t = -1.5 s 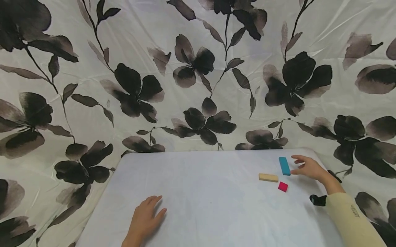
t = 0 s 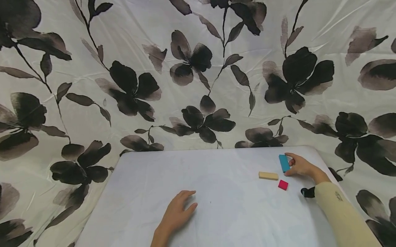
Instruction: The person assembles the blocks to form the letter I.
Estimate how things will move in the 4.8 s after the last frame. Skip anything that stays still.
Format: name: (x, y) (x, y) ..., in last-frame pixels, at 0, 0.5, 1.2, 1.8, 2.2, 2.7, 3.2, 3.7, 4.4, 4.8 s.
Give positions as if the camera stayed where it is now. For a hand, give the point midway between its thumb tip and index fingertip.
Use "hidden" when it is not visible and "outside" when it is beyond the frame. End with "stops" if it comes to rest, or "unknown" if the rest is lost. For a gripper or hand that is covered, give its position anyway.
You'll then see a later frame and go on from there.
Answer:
blue rectangular block: (285, 163) (285, 163) (285, 162) (278, 161) (273, 162) (265, 163) (254, 165) (243, 168) (231, 178) (227, 182)
left hand: (191, 196) (194, 196) (197, 195) (191, 194) (186, 193) (176, 193) (170, 194) (169, 193) (177, 194) (183, 193)
right hand: (277, 164) (277, 163) (277, 161) (271, 160) (265, 161) (258, 162) (247, 164) (236, 168) (225, 177) (220, 180)

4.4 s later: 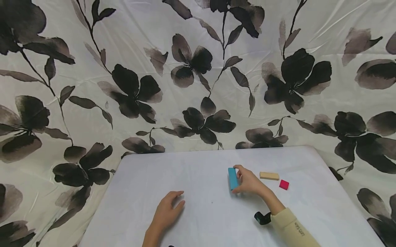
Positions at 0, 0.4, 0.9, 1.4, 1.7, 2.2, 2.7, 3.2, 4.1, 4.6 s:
blue rectangular block: (233, 178) (228, 182) (223, 184) (219, 185) (216, 183) (212, 183) (211, 181) stops
left hand: (179, 195) (184, 194) (190, 193) (193, 192) (194, 191) (195, 188) (197, 185) (201, 183) (202, 181) (203, 180)
right hand: (226, 177) (221, 181) (216, 183) (213, 183) (210, 183) (206, 181) (205, 180) stops

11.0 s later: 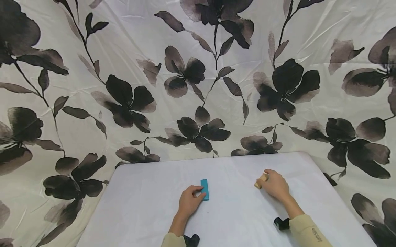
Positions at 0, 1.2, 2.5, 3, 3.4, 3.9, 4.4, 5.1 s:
natural wood rectangular block: (262, 180) (260, 180) (243, 186) (234, 191) (229, 193) (225, 197) (217, 202) (211, 207)
right hand: (255, 175) (255, 180) (235, 185) (227, 190) (223, 193) (217, 197) (210, 201) (204, 206)

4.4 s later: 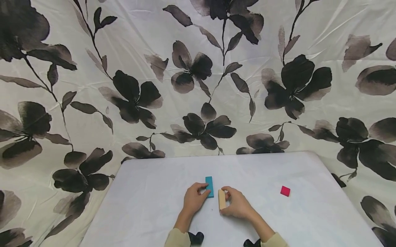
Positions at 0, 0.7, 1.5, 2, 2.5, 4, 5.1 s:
natural wood rectangular block: (222, 200) (216, 204) (213, 208) stops
right hand: (215, 199) (209, 204) (206, 206) stops

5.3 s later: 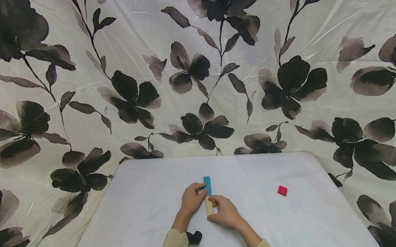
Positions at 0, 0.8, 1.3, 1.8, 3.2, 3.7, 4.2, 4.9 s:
right hand: (202, 207) (205, 204) (214, 198) (220, 195) (256, 180) (265, 180) (272, 180) (274, 185)

